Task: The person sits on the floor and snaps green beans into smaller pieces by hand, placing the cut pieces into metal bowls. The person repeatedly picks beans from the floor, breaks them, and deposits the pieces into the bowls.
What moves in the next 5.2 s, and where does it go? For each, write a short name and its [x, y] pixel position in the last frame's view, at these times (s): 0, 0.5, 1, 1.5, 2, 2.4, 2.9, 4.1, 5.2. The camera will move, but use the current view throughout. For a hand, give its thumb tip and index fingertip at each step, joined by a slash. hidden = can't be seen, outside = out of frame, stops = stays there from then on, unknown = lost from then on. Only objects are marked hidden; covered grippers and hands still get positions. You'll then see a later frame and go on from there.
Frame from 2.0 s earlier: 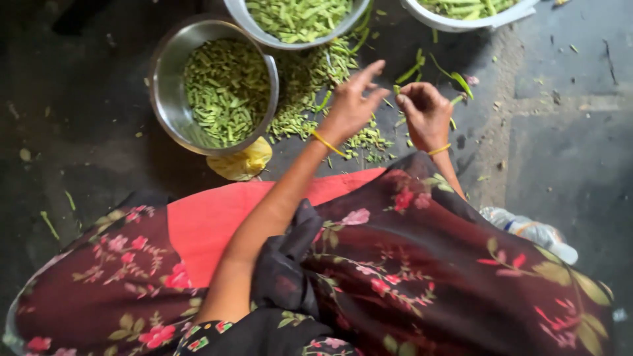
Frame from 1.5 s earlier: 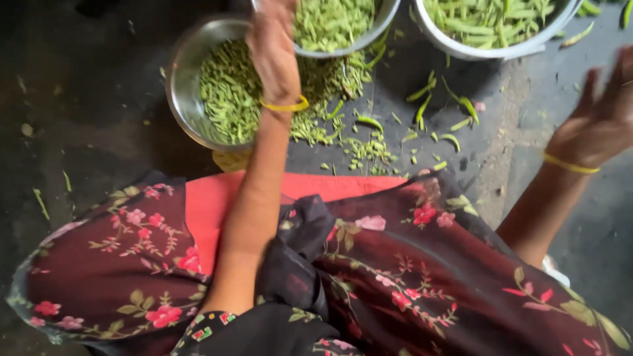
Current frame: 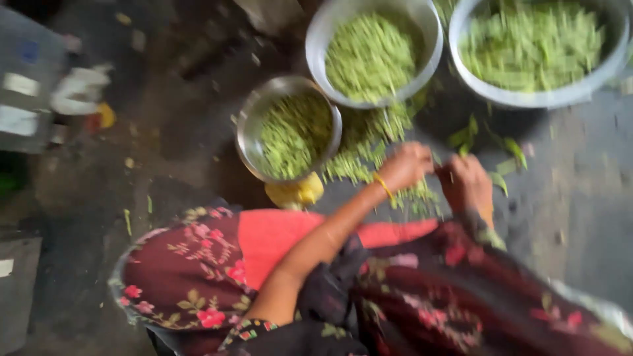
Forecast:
green bean pod: hidden [427, 171] [434, 172] [440, 168] [454, 176] [434, 181] [434, 183] [443, 170] [430, 172]
left hand: [433, 167]/[426, 164] [431, 158]/[431, 160] [435, 172]/[433, 168] [437, 165]/[442, 169] [444, 183]/[447, 184] [427, 183]/[428, 184] [433, 180]/[427, 179] [430, 169]/[435, 168] [427, 169]/[429, 170]
right hand: [440, 171]/[445, 173] [433, 171]/[437, 172] [440, 175]/[440, 170] [442, 167]/[445, 168] [460, 165]/[456, 159] [433, 184]/[439, 181] [433, 185]/[441, 181] [447, 177]/[449, 179] [431, 170]/[441, 175]

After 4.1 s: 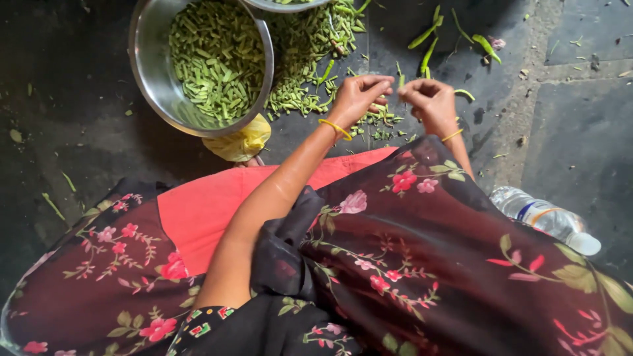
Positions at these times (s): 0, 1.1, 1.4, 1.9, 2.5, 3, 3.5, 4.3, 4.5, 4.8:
green bean pod: [400, 83] [384, 90] [380, 62] [390, 91] [386, 87] [404, 81] [354, 97] hidden hidden hidden
curved green bean pod: [464, 93] [464, 93] [464, 93] [464, 93] [464, 93] [464, 93] [464, 93] [455, 93] [445, 92] [432, 91]
left hand: [385, 85]/[391, 83] [382, 86]/[384, 87] [378, 67]/[378, 69] [378, 83]/[381, 88] [381, 78]/[386, 76] [399, 87]/[401, 87] [351, 88]/[360, 87] [220, 32]/[221, 42] [287, 50]/[279, 51] [393, 84]/[391, 76]
right hand: [404, 92]/[407, 94] [384, 88]/[396, 92] [389, 97]/[398, 94] [386, 92]/[398, 92] [388, 100]/[395, 93] [411, 83]/[416, 86] [386, 114]/[390, 106] [464, 97]/[470, 96] [432, 92]/[433, 90] [391, 86]/[392, 78]

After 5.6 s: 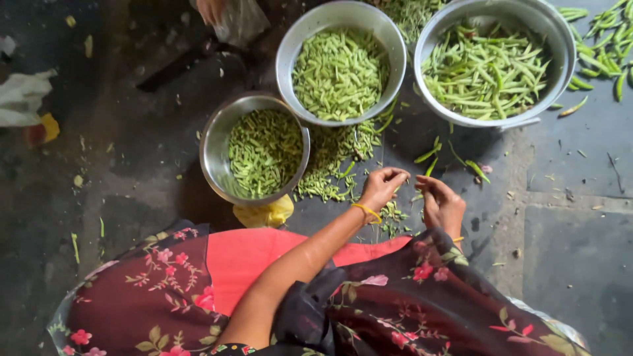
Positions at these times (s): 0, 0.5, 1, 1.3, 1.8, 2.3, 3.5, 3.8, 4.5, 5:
curved green bean pod: [408, 181] [419, 191] [411, 197] [408, 189] [394, 172] [410, 194] hidden hidden hidden hidden
green chili: [426, 155] [426, 155] [426, 155] [426, 155] [426, 155] [426, 155] [426, 155] [426, 155] [500, 181] [433, 176]
left hand: [404, 176]/[406, 177] [416, 194]/[423, 185] [405, 196]/[404, 197] [404, 189]/[403, 188] [392, 172]/[394, 173] [405, 192]/[403, 191] [357, 136]/[362, 144] [360, 148]/[360, 158] [311, 132]/[299, 129] [416, 180]/[415, 179]
right hand: [426, 186]/[421, 179] [418, 194]/[416, 192] [410, 196]/[410, 195] [413, 194]/[414, 191] [421, 187]/[419, 183] [413, 197]/[417, 194] [441, 205]/[441, 194] [448, 162]/[462, 138] [495, 181]/[496, 177] [421, 181]/[425, 176]

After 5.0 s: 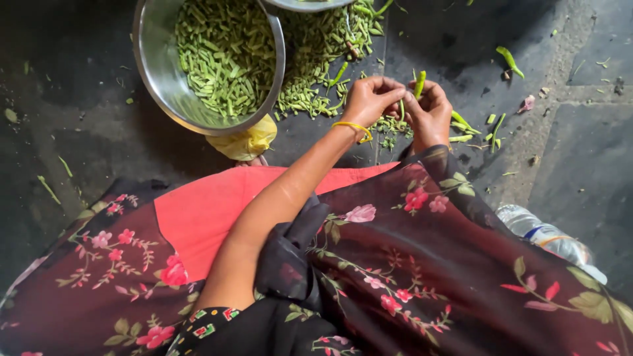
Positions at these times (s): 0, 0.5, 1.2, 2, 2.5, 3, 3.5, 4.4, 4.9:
curved green chili: [377, 85] [377, 85] [377, 85] [402, 78] [471, 74] [550, 70] hidden hidden hidden
thick green chili: [509, 60] [509, 60] [509, 60] [509, 60] [531, 41] [561, 56] hidden hidden hidden
left hand: [402, 89]/[402, 89] [362, 84]/[369, 82] [387, 77]/[389, 72] [386, 88]/[390, 65] [388, 70]/[391, 63] [492, 90]/[485, 73] [421, 105]/[414, 95] [340, 113]/[350, 105] [348, 164]/[350, 162]
right hand: [408, 90]/[413, 83] outside [438, 76]/[439, 67] [431, 92]/[432, 86] [507, 72]/[516, 50] [587, 72]/[550, 62] [465, 107]/[475, 95] [373, 3]/outside [514, 60]/[525, 32]

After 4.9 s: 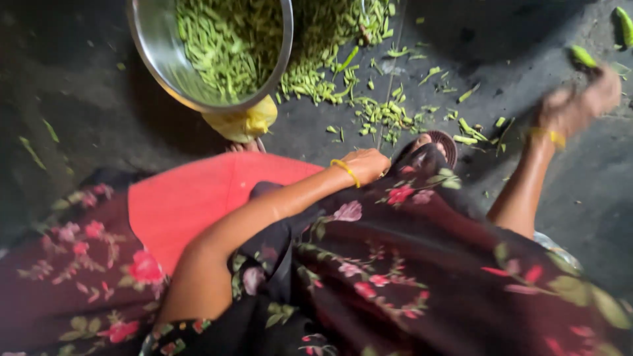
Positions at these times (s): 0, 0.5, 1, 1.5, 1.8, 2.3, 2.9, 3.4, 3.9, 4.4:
handful of green bean pods: hidden hidden [365, 61] [507, 83] [544, 67] hidden hidden [578, 93] [612, 113] outside
left hand: [377, 176]/[379, 173] [405, 210]/[401, 206] [352, 69]/[349, 58] [509, 89]/[503, 89] [552, 86]/[551, 79] outside [623, 125]/outside [580, 45]/[601, 48] [605, 119]/[619, 115] [629, 139]/outside
right hand: [570, 99]/[591, 74] [442, 107]/[460, 80] [409, 144]/[413, 119] [520, 143]/[538, 112] outside outside outside [607, 110]/outside outside outside

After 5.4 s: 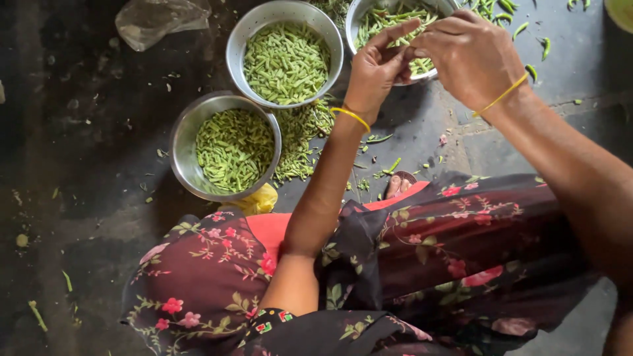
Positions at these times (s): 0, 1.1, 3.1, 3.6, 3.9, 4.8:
handful of green bean pods: [408, 49] [451, 90] [409, 50] [394, 39] [410, 54] [398, 48]
left hand: [410, 50]/[415, 31] [370, 127]/[376, 123] [398, 34]/[407, 35] [397, 50]/[392, 38] [398, 60]/[402, 53] [400, 51]/[400, 45]
right hand: [430, 49]/[422, 46] [457, 68]/[440, 83] [417, 31]/[424, 33] [406, 57]/[405, 35] [423, 56]/[417, 43] [410, 57]/[415, 60]

